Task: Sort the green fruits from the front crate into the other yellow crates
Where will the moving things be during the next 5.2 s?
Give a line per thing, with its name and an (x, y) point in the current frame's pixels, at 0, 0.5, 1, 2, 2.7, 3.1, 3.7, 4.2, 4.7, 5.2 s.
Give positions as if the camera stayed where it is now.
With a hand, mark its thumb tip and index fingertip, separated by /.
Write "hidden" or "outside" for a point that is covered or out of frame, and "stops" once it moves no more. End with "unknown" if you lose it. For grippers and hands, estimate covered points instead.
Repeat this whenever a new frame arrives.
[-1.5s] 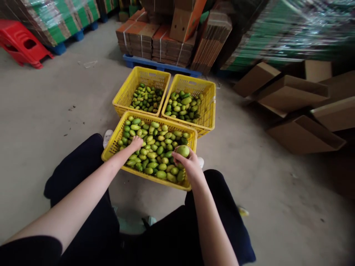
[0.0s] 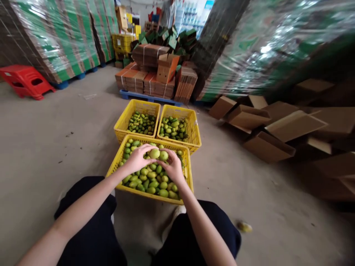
yellow-green oval fruit: (155, 154) (156, 161) (155, 159) (153, 156) (148, 159) (144, 157) (149, 151) (149, 152) (146, 152) (144, 154)
left hand: (157, 161)/(158, 151) (157, 153)/(158, 162) (156, 166)/(156, 153) (156, 165)/(153, 154) (150, 148)/(153, 154) (145, 147)/(148, 147) (147, 142)/(151, 136) (148, 143)/(151, 137) (146, 142)/(148, 143) (147, 143)/(149, 146)
right hand: (155, 161)/(159, 152) (166, 152)/(163, 161) (159, 165)/(165, 160) (159, 164)/(164, 154) (165, 149)/(161, 154) (167, 149)/(162, 150) (169, 145)/(169, 143) (169, 143)/(168, 144) (169, 142)/(168, 148) (164, 143)/(159, 148)

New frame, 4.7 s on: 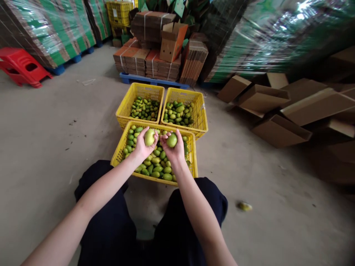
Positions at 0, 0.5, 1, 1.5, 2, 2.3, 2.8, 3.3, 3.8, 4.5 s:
green oval fruit: (172, 140) (167, 142) (168, 143) (167, 142) (167, 135) (168, 137) (169, 138) (171, 140) (177, 135) (178, 136)
yellow-green oval fruit: (150, 137) (148, 140) (150, 142) (150, 139) (154, 134) (156, 136) (157, 135) (151, 135) (158, 132) (160, 131)
left hand: (150, 127)/(152, 128) (151, 129)/(153, 131) (152, 127)/(154, 133) (150, 133)/(153, 132) (157, 133)/(158, 126) (163, 143)/(165, 130) (161, 136)/(162, 128) (151, 127)/(158, 128) (153, 123)/(160, 118) (158, 123)/(160, 123)
right hand: (175, 126)/(174, 132) (169, 128)/(164, 133) (170, 128)/(165, 136) (167, 136)/(166, 134) (163, 137)/(168, 128) (163, 141)/(165, 132) (167, 135)/(166, 131) (173, 134)/(169, 129) (186, 128)/(180, 122) (183, 128)/(181, 126)

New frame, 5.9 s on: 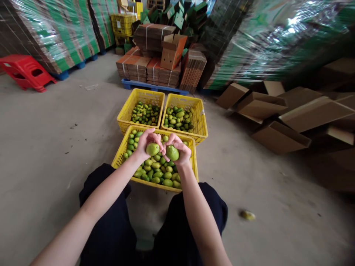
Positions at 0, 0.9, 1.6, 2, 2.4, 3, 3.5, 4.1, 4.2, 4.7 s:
green oval fruit: (172, 153) (173, 150) (178, 158) (186, 160) (180, 158) (179, 155) (174, 141) (169, 143) (166, 143) (163, 144)
yellow-green oval fruit: (153, 149) (150, 146) (147, 139) (149, 144) (145, 140) (158, 151) (150, 136) (148, 139) (148, 138) (152, 140)
left hand: (155, 127)/(155, 141) (147, 141)/(151, 137) (145, 129)/(151, 129) (146, 133)/(151, 136) (146, 128)/(149, 133) (159, 130)/(161, 143) (146, 126)/(150, 130) (148, 130)/(152, 127) (147, 130)/(151, 125) (143, 130)/(155, 124)
right hand: (175, 145)/(171, 145) (169, 139)/(172, 140) (179, 145)/(179, 149) (188, 147)/(186, 150) (183, 142)/(178, 147) (183, 134)/(179, 150) (183, 133)/(178, 132) (173, 132)/(169, 134) (171, 132)/(167, 134) (174, 136)/(166, 131)

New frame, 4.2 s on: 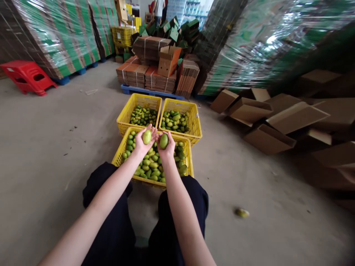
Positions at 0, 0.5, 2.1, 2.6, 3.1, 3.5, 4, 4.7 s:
green oval fruit: (164, 141) (161, 142) (161, 184) hidden hidden hidden hidden hidden
left hand: (146, 129)/(150, 124) (143, 129)/(154, 124) (141, 160)/(139, 157) (137, 171)/(136, 173) (137, 172)/(136, 170) (137, 168)/(133, 165) (136, 169)/(134, 170) (155, 171)/(153, 169)
right hand: (168, 131)/(165, 133) (171, 135)/(163, 131) (159, 177)/(157, 175) unknown

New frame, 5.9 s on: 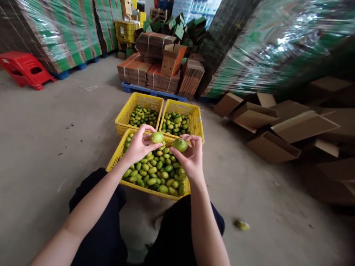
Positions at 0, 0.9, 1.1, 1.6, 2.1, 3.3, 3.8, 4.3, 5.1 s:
plump green fruit: (180, 146) (169, 150) (169, 145) (171, 143) (168, 152) (155, 145) (159, 141) (159, 141) (152, 144)
light green oval fruit: (157, 137) (156, 148) (158, 143) (154, 137) (149, 143) (163, 144) (179, 145) (172, 143) (166, 146)
left hand: (162, 145)/(154, 134) (156, 139)/(160, 146) (160, 144)/(160, 138) (151, 135)/(152, 133) (151, 132)/(156, 141) (153, 139)/(159, 135) (165, 149)/(162, 134) (163, 150)/(157, 135) (150, 133)/(158, 142)
right hand: (172, 149)/(186, 142) (171, 137)/(166, 145) (170, 141)/(171, 141) (174, 144)/(174, 138) (169, 138)/(165, 145) (157, 143)/(158, 140) (170, 146)/(175, 137) (164, 147)/(172, 139) (168, 139)/(165, 141)

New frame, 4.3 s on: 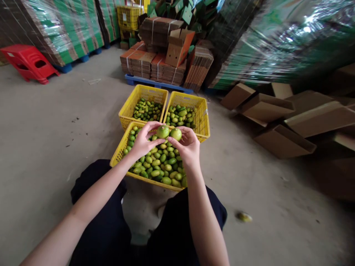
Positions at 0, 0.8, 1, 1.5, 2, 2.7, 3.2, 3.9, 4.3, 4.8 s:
plump green fruit: (163, 132) (155, 135) (157, 137) (159, 131) (148, 136) (147, 137) (155, 133) (157, 133) (158, 131) (149, 133)
light green oval fruit: (176, 134) (170, 138) (168, 139) (172, 133) (174, 140) (168, 142) (173, 133) (171, 136) (171, 134) (176, 140)
left hand: (167, 142)/(161, 126) (154, 125)/(162, 134) (156, 129)/(163, 134) (162, 136)/(158, 124) (151, 122)/(152, 130) (144, 127)/(151, 130) (156, 128)/(155, 126) (166, 141)/(163, 129) (161, 131)/(160, 122) (151, 124)/(154, 126)
right hand: (168, 139)/(177, 130) (172, 130)/(169, 133) (171, 131)/(170, 132) (167, 136)/(172, 126) (173, 130)/(176, 134) (172, 132)/(167, 135) (168, 136)/(174, 126) (172, 139)/(167, 131) (167, 137)/(172, 128) (180, 133)/(176, 130)

